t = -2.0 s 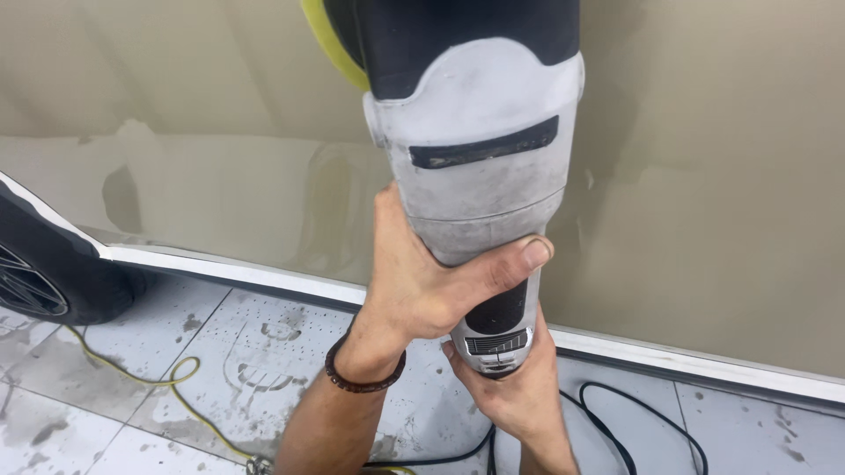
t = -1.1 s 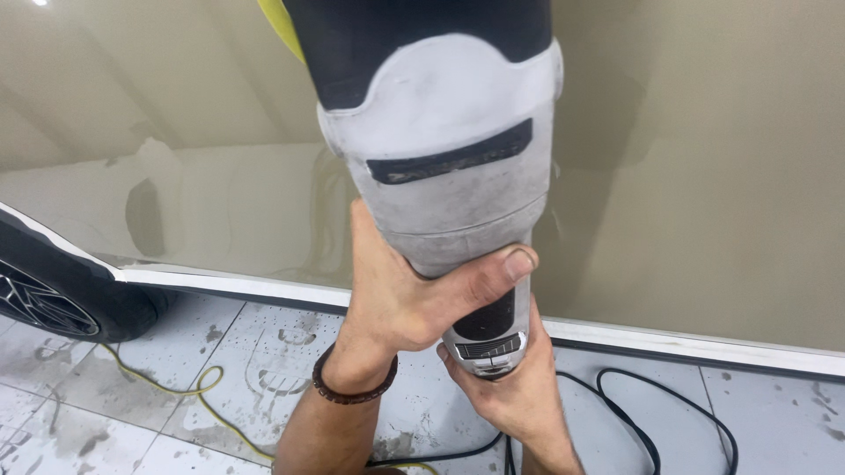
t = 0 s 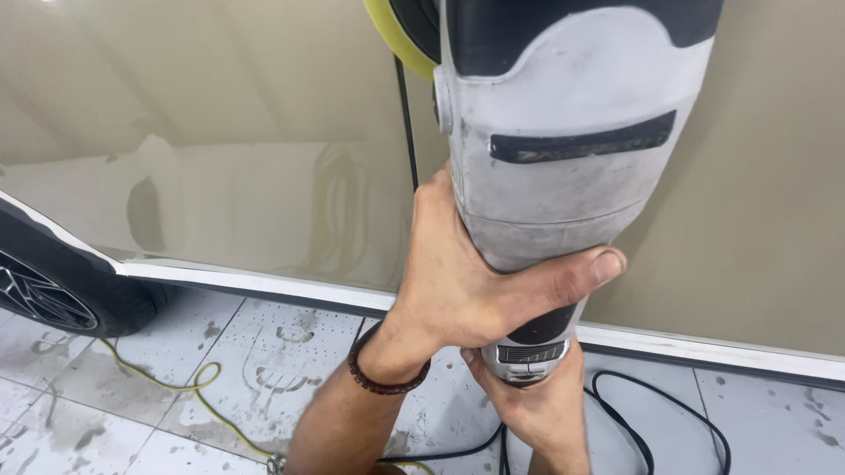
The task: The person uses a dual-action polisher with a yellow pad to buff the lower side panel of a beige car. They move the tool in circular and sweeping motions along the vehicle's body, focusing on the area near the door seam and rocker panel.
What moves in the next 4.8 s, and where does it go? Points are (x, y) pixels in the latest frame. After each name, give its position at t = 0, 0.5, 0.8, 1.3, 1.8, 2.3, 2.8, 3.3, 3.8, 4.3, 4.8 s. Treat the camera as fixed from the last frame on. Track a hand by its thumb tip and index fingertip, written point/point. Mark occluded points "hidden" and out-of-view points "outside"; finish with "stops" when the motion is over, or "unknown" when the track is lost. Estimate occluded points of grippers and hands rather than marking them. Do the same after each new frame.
grey and black polisher with yellow pad: (570, 148) (473, 165) (424, 173) (366, 183) (644, 153) (803, 130) (668, 101) (685, 100) (612, 82) (695, 96) (670, 86)
left hand: (608, 258)/(576, 180) (552, 257)/(527, 244) (499, 257)/(475, 210) (455, 266)/(454, 231) (662, 272)/(631, 181) (752, 348)/(726, 181) (590, 269)/(631, 164) (573, 288)/(655, 141) (456, 270)/(594, 139) (579, 276)/(675, 135) (519, 276)/(647, 124)
right hand: (466, 345)/(500, 313) (443, 344)/(491, 280) (436, 349)/(481, 297) (421, 360)/(463, 313) (490, 350)/(521, 328) (577, 343)/(639, 312) (528, 322)/(590, 290) (542, 322)/(575, 309) (514, 311)/(547, 301) (548, 311)/(577, 312) (532, 309)/(580, 288)

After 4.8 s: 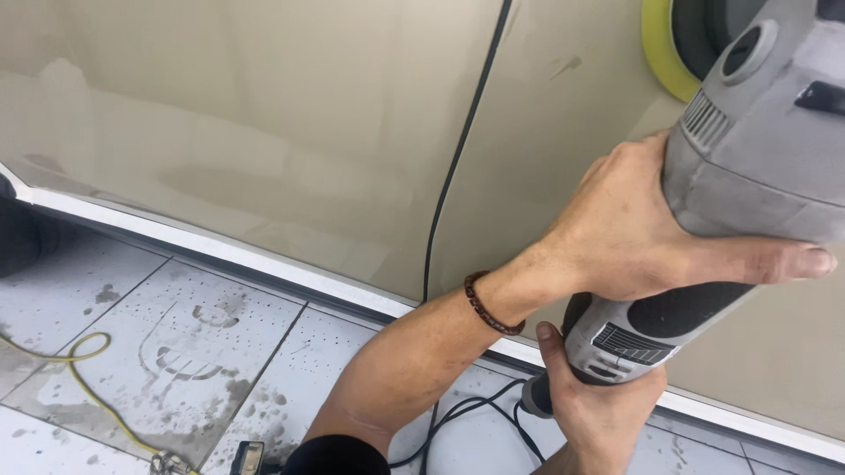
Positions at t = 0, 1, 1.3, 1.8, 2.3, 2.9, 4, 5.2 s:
grey and black polisher with yellow pad: (753, 158) (732, 151) (789, 179) (702, 117) (818, 174) (725, 122) (801, 165) (785, 145)
left hand: (804, 256)/(730, 182) (762, 251)/(720, 189) outside/(775, 227) (727, 211)/(707, 156) outside/(798, 229) (765, 218)/(726, 173) outside/(785, 233) outside/(761, 194)
right hand: (543, 322)/(585, 311) (538, 318)/(593, 311) (568, 327)/(610, 323) (508, 306)/(573, 290) (576, 326)/(624, 322) (529, 311)/(596, 305) (562, 334)/(611, 328) (533, 334)/(569, 358)

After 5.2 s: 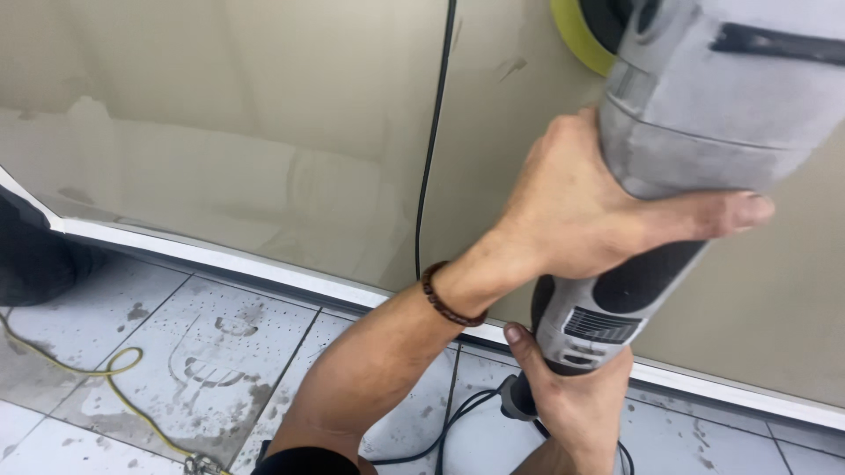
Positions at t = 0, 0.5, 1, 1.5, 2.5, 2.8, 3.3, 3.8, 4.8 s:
grey and black polisher with yellow pad: (713, 119) (659, 112) (516, 172) (477, 207) (468, 243) (468, 233) (449, 258) (468, 232) (353, 192)
left hand: (749, 208)/(688, 169) (665, 199)/(626, 174) (530, 278)/(519, 255) (505, 302)/(496, 270) (496, 328)/(489, 296) (512, 316)/(497, 312) (496, 343)/(488, 323) (524, 323)/(517, 319) (422, 286)/(432, 247)
right hand: (510, 325)/(547, 347) (484, 315)/(522, 301) (438, 344)/(483, 316) (431, 365)/(482, 321) (449, 372)/(492, 363) (434, 391)/(471, 358) (463, 379)/(502, 365) (446, 396)/(473, 367) (387, 352)/(430, 314)

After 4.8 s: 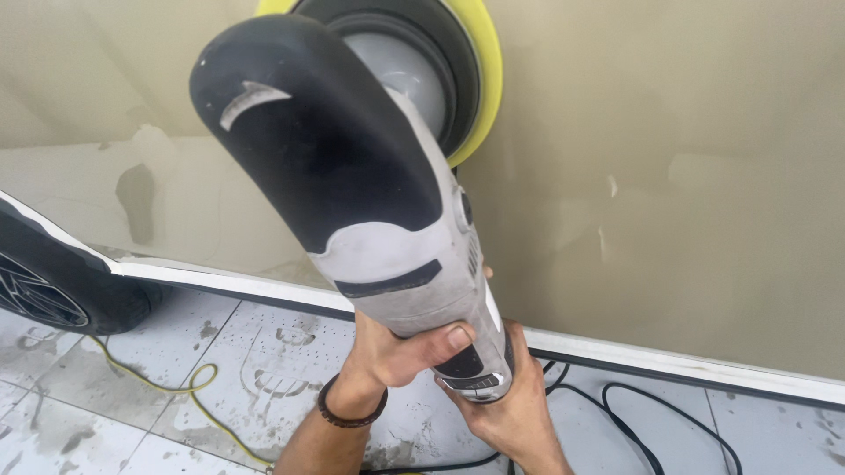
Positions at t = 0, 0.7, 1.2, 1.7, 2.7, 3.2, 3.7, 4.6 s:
grey and black polisher with yellow pad: (376, 211) (835, 233) outside (716, 158) (714, 127) (710, 131) outside outside
left hand: (466, 330)/(475, 275) outside/(775, 290) outside outside outside unknown
right hand: (439, 380)/(483, 330) (574, 399)/(621, 359) (616, 384)/(641, 379) (653, 440)/(693, 372) (619, 376)/(675, 341) (690, 418)/(735, 372) (835, 428)/outside (703, 399)/(761, 367)

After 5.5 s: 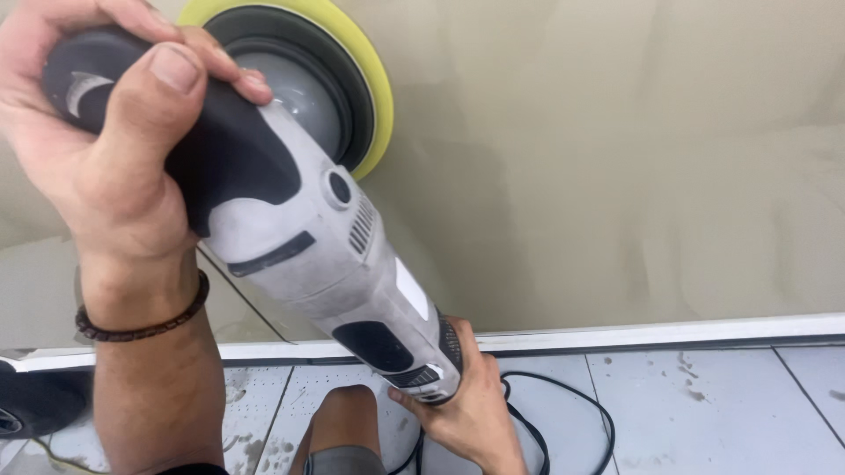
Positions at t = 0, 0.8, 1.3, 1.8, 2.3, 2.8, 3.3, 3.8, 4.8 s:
grey and black polisher with yellow pad: (297, 218) (726, 251) (836, 237) (741, 236) (512, 246) (303, 258) (395, 270) (659, 295) (485, 300)
left hand: (193, 50)/(170, 40) outside outside outside (463, 163)/(442, 158) (207, 168)/(202, 146) (400, 166)/(379, 145) outside/(841, 176) (521, 236)/(503, 217)
right hand: (389, 393)/(434, 322) (555, 393)/(587, 393) (589, 382)/(611, 374) (560, 382)/(575, 372) (471, 393)/(512, 352) (396, 400)/(433, 338) (455, 418)/(484, 357) (530, 417)/(562, 415) (476, 407)/(506, 372)

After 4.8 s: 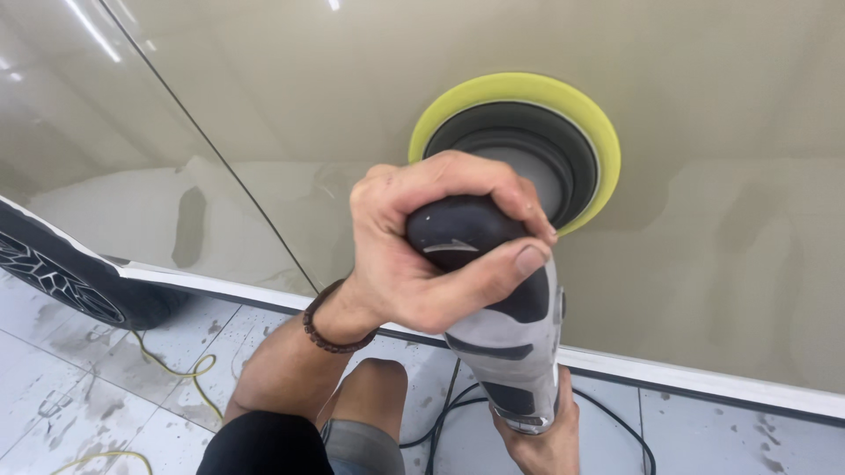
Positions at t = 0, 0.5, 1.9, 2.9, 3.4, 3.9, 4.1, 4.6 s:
grey and black polisher with yellow pad: (515, 301) (328, 280) (263, 214) (378, 210) (803, 251) outside outside (381, 256)
left hand: (540, 243)/(523, 218) (221, 233)/(215, 219) (146, 116)/(138, 102) (340, 81)/(316, 51) unknown
right hand: (493, 405)/(533, 378) (422, 400)/(440, 350) (385, 370)/(412, 314) (444, 397)/(467, 346) (594, 420)/(635, 382) (656, 431)/(695, 437) (626, 427)/(668, 447) (448, 392)/(472, 341)

